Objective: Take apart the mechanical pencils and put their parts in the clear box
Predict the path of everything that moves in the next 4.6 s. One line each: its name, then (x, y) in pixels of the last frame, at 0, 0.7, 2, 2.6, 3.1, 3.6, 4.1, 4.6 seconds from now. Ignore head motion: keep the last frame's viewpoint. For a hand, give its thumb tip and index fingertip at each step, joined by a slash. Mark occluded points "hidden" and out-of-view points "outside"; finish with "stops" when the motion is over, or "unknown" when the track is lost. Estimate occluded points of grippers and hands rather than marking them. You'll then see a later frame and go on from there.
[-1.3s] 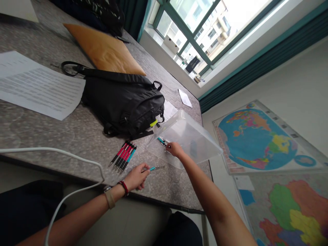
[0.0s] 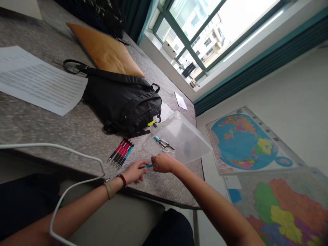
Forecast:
teal mechanical pencil body: (149, 166) (149, 165) (149, 164) (149, 163) (148, 162) (143, 169) (149, 166) (149, 166)
left hand: (148, 170)/(148, 166) (150, 169)/(148, 166) (150, 167)/(148, 164) (150, 167)/(147, 164) (149, 164)/(148, 166) (147, 176)/(143, 173) (151, 171)/(151, 166) (150, 169)/(151, 164)
right hand: (154, 167)/(153, 164) (166, 154)/(165, 153) (153, 160)/(153, 163) (151, 166)/(153, 162) (152, 167)/(151, 167) (153, 168)/(151, 170) (156, 170)/(155, 169) (171, 154)/(170, 152)

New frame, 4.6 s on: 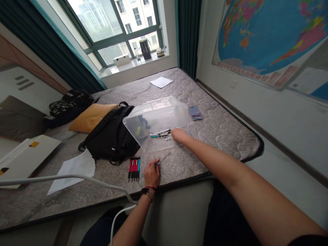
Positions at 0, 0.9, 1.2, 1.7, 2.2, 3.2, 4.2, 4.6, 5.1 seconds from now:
right hand: (173, 136)/(172, 135) (169, 160)/(167, 155) (169, 155)/(167, 158) (162, 162)/(159, 165) (161, 162)/(159, 165) (171, 149)/(171, 149) (168, 138)/(169, 136) (170, 143)/(170, 142) (173, 158)/(171, 157)

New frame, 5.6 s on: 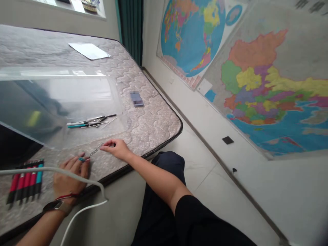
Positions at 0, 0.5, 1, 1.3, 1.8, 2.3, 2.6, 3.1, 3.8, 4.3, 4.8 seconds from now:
teal mechanical pencil body: (82, 159) (87, 159) (87, 158) (87, 158) (87, 158) (91, 157) (89, 156) (88, 157) (85, 157) stops
black pencil grip sleeve: (112, 145) (109, 144) (106, 148) (105, 149) (104, 151) (106, 152) (107, 147) (108, 150) (98, 156) (75, 155) (71, 155)
right hand: (101, 148)/(103, 147) (94, 147)/(92, 145) (91, 152)/(88, 149) (90, 153)/(87, 151) (89, 154)/(86, 153) (88, 157)/(86, 156) (100, 150)/(95, 142) (106, 147)/(104, 146) (99, 152)/(104, 148) (79, 150)/(83, 145) (74, 154)/(77, 147)

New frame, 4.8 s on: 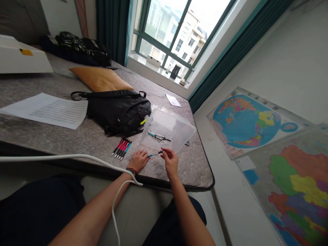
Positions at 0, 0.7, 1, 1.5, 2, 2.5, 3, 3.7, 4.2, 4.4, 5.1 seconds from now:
black pencil grip sleeve: (160, 152) (160, 153) (158, 153) (158, 152) (158, 152) (166, 148) (163, 154) (159, 152) (154, 153) (154, 152) (158, 154)
right hand: (164, 152)/(164, 150) (164, 153)/(164, 150) (162, 153)/(162, 151) (161, 152)/(159, 149) (161, 152)/(160, 149) (168, 150)/(170, 152) (164, 154)/(166, 152) (160, 154)/(160, 151) (154, 155)/(154, 153) (154, 154)/(153, 152) (156, 154)/(156, 154)

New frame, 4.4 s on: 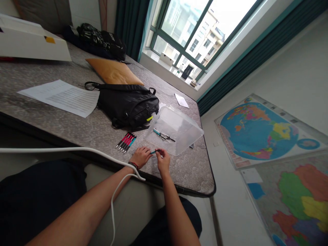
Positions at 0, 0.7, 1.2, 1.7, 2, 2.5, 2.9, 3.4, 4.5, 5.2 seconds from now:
right hand: (157, 152)/(157, 150) (159, 152)/(159, 153) (160, 154)/(159, 154) (160, 155)/(160, 153) (162, 156)/(161, 153) (163, 155)/(161, 154) (161, 156)/(160, 153) (161, 156)/(160, 155) (166, 138)/(164, 138) (163, 134)/(161, 134)

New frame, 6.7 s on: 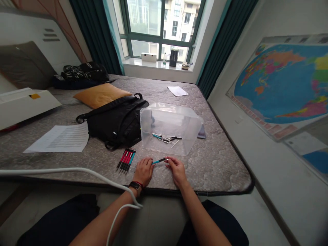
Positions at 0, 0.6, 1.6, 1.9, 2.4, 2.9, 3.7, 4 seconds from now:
right hand: (169, 160)/(168, 157) (172, 159)/(170, 157) (168, 160)/(168, 163) (168, 159)/(168, 167) (168, 162)/(167, 162) (168, 162)/(168, 165) (168, 161)/(169, 171) (168, 161)/(170, 169)

